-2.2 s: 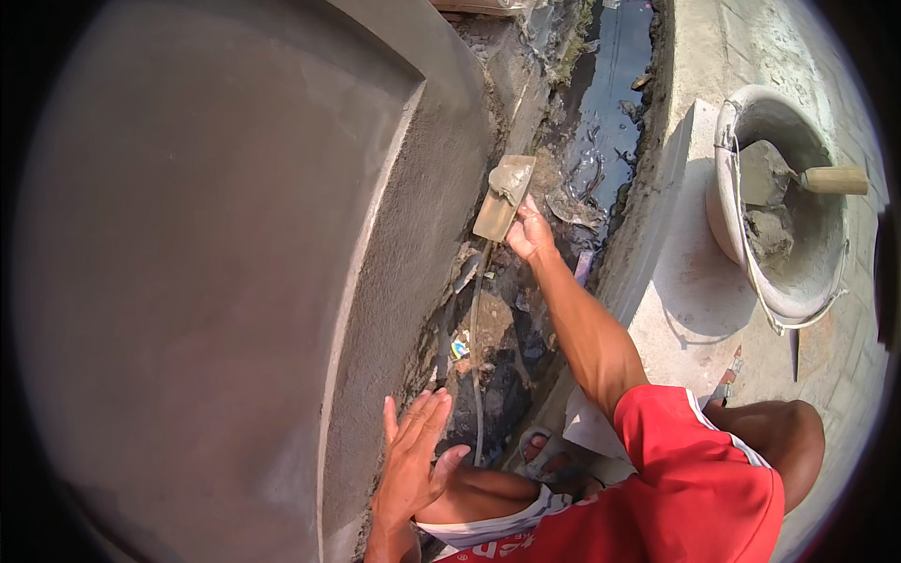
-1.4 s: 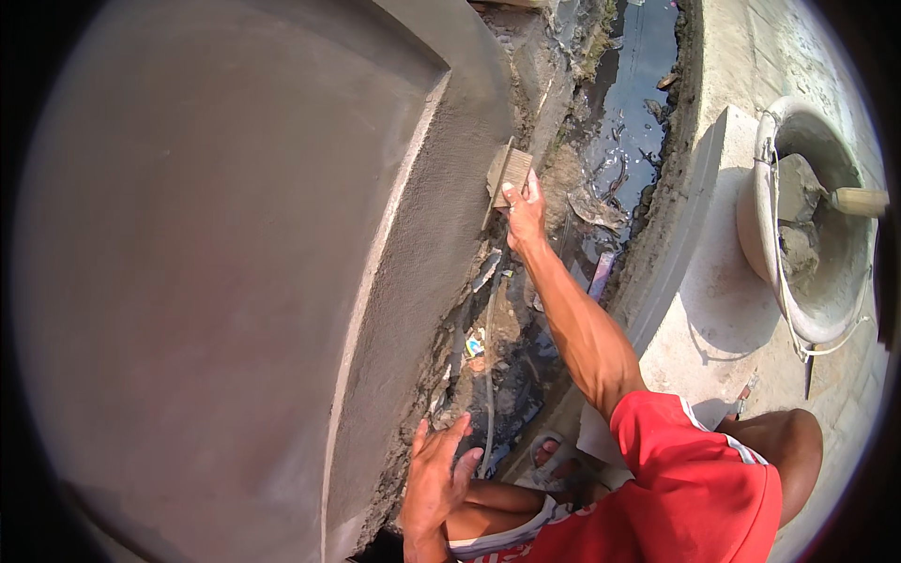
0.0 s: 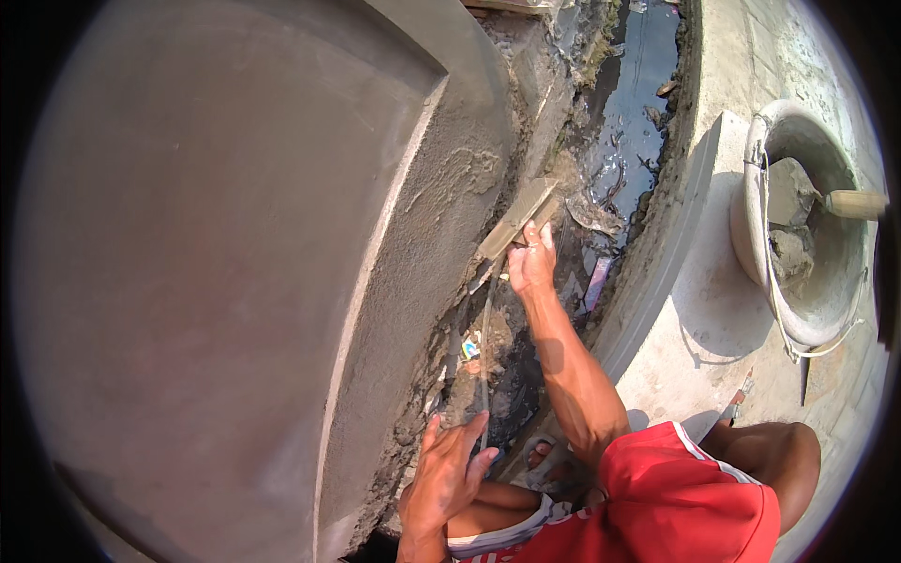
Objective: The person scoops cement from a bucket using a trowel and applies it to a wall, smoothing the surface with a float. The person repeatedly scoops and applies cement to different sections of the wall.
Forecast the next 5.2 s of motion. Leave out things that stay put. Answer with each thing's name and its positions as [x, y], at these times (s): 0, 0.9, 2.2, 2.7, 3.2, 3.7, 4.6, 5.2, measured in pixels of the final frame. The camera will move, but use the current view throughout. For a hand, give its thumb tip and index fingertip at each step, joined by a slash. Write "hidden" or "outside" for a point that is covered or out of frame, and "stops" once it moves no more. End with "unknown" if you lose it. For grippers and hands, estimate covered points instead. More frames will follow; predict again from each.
wooden plastering float: [521, 217] [424, 228] [532, 169] [510, 156] [444, 201] [515, 158] [520, 158] [453, 237]
left hand: [494, 453]/[484, 415] [498, 453]/[490, 417] [503, 447]/[495, 410] [489, 458]/[477, 423] [497, 452]/[487, 415] [493, 459]/[481, 424] [503, 462]/[488, 424] [513, 457]/[502, 417]
right hand: [527, 221]/[535, 208] [433, 247]/[445, 203] [541, 170]/[546, 155] [509, 161]/[525, 141] [458, 222]/[462, 180] [513, 163]/[527, 153] [521, 161]/[534, 148] [467, 252]/[469, 213]

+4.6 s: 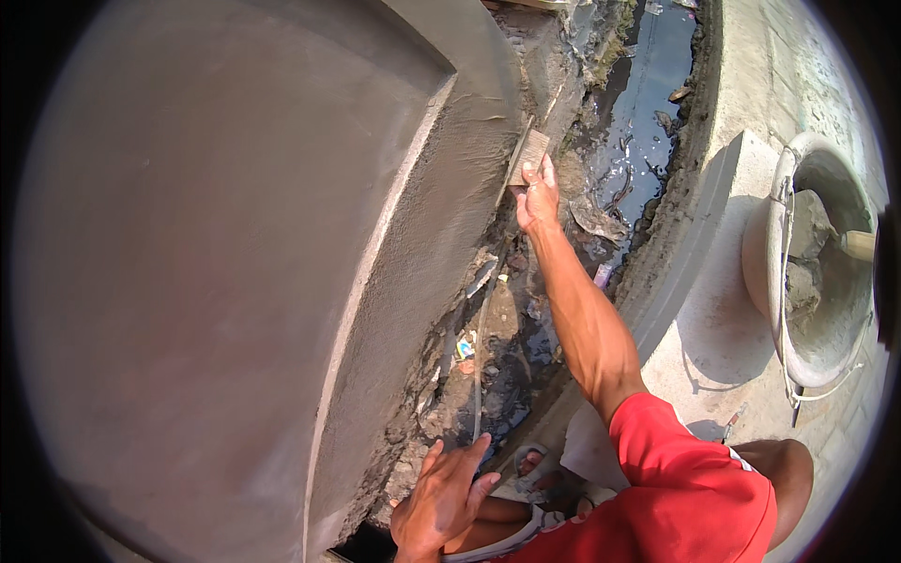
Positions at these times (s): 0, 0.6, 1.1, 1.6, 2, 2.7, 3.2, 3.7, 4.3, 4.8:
wooden plastering float: [525, 159] [453, 246] [501, 201] [525, 210] [469, 192] [525, 148] [536, 165] [481, 137] [501, 162] [445, 185]
left hand: [495, 479]/[481, 440] [505, 475]/[496, 435] [498, 490]/[486, 448] [502, 489]/[492, 448] [499, 489]/[488, 448] [502, 487]/[489, 446] [499, 486]/[484, 445] [496, 495]/[482, 453] [495, 500]/[482, 459] [488, 510]/[476, 472]
right hand: [526, 164]/[541, 150] [467, 264]/[471, 220] [499, 210]/[521, 193] [529, 214]/[547, 208] [469, 206]/[493, 176] [525, 150]/[541, 139] [543, 168]/[557, 159] [482, 156]/[499, 120] [502, 178]/[517, 141] [442, 194]/[472, 181]

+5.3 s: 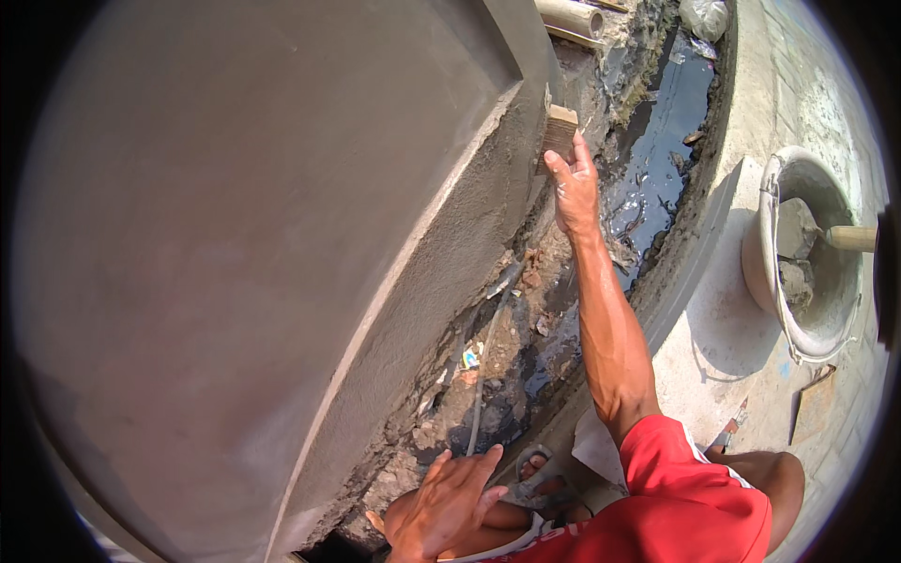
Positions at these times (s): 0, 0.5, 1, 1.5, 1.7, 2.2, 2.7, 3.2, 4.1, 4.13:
wooden plastering float: [555, 137] [467, 206] [531, 165] [501, 152] [464, 205] [556, 129] [433, 284] [551, 152] [496, 231] [463, 240]
left hand: [506, 491]/[497, 448] [510, 491]/[504, 448] [521, 490]/[518, 448] [521, 492]/[520, 448] [520, 493]/[520, 447] [512, 495]/[506, 452] [518, 491]/[511, 448] [507, 498]/[497, 456] stops
right hand: [545, 153]/[561, 124] [483, 231]/[480, 193] [551, 181]/[552, 135] [531, 163]/[516, 122] [499, 213]/[478, 178] [556, 148]/[564, 113] [453, 302]/[448, 260] [552, 165]/[563, 141] [495, 234]/[507, 222] [481, 242]/[496, 224]

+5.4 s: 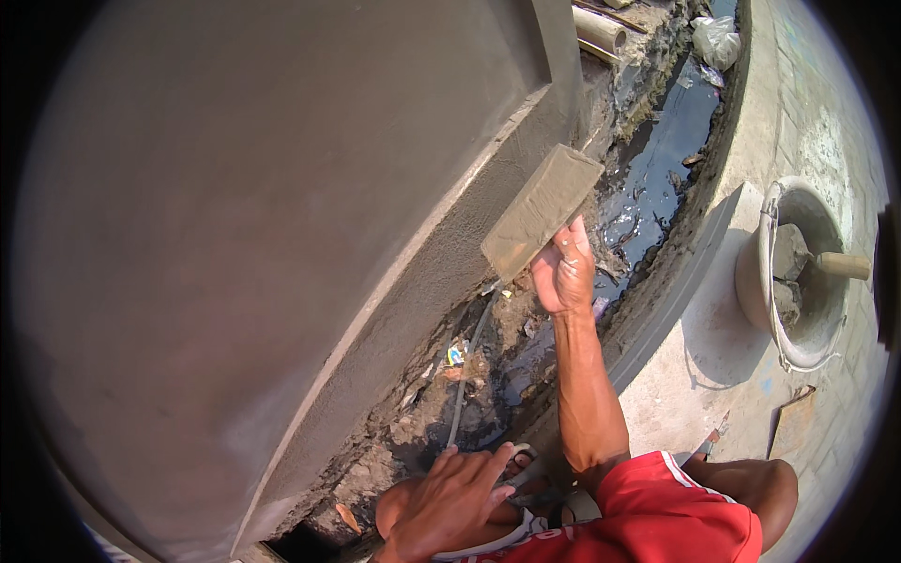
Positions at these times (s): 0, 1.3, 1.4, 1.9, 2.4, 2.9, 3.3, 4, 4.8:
wooden plastering float: [542, 213] [567, 155] [582, 127] [429, 303] [540, 136] [454, 239] [548, 149] [514, 163] [531, 161]
right hand: [557, 222]/[557, 192] [562, 177]/[573, 145] [572, 146]/[583, 117] [458, 313]/[447, 283] [564, 147]/[562, 107] [472, 260]/[461, 219] [564, 155]/[565, 118] [533, 168]/[526, 135] [534, 179]/[540, 149]

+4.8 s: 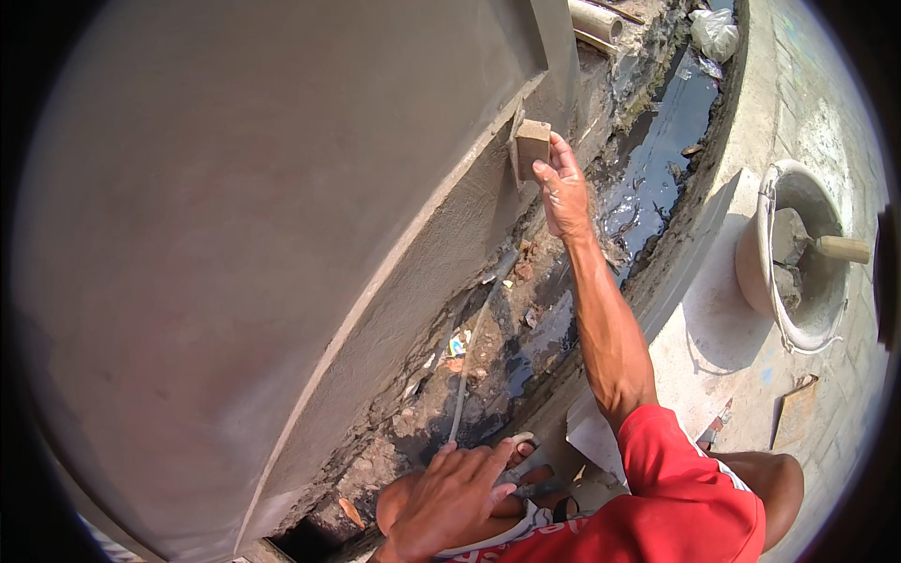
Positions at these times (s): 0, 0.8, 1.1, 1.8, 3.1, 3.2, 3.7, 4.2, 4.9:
wooden plastering float: [528, 148] [497, 237] [460, 275] [411, 259] [565, 178] [558, 168] [468, 281] [410, 284] [402, 282]
left hand: [513, 490]/[507, 444] [504, 496]/[498, 449] [506, 488]/[505, 442] [504, 486]/[501, 440] [506, 481]/[514, 437] [511, 479]/[514, 437] [503, 487]/[500, 441] [496, 500]/[494, 454] [495, 500]/[492, 454]
right hand: [531, 165]/[537, 136] [493, 235]/[509, 228] [463, 284]/[478, 258] [436, 271]/[455, 236] [575, 174]/[574, 171] [568, 164]/[569, 159] [482, 289]/[482, 259] [420, 293]/[445, 269] [409, 304]/[432, 270]

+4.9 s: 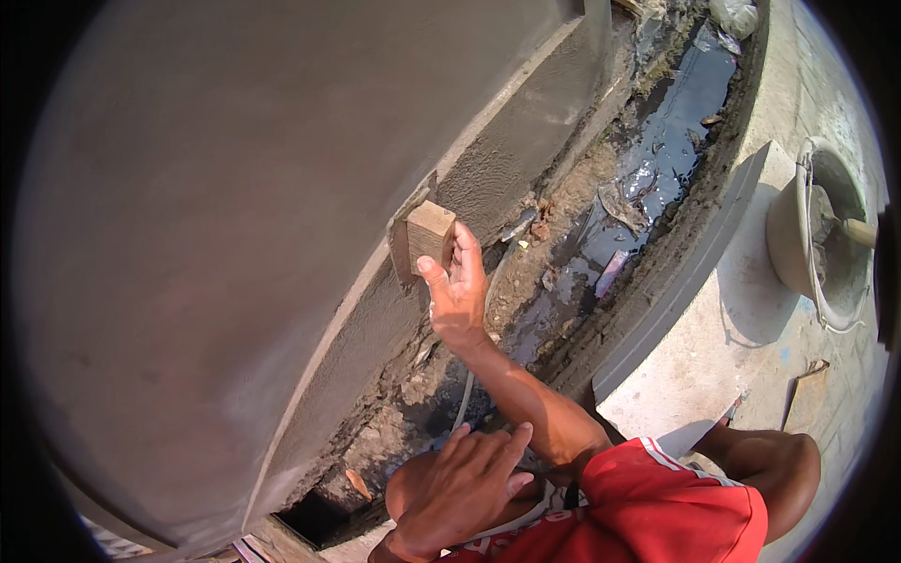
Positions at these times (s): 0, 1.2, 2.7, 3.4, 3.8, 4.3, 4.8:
wooden plastering float: [421, 234] [723, 82] [782, 205] [783, 217] [778, 219] [792, 222] [838, 299]
metal trowel with wooden handle: [838, 222] [838, 222] [846, 257] [837, 255] [850, 272] [865, 249] [840, 284]
left hand: [527, 479]/[524, 428] [636, 315]/[638, 237] [760, 177]/[779, 180] [775, 195]/[785, 192] [770, 195]/[779, 192] [776, 195]/[790, 195] [834, 251]/[846, 268]
right hand: [429, 259]/[454, 222] [761, 81]/[718, 58] [868, 275]/[865, 271] [859, 277]/[859, 276] [871, 287]/[869, 288] unknown

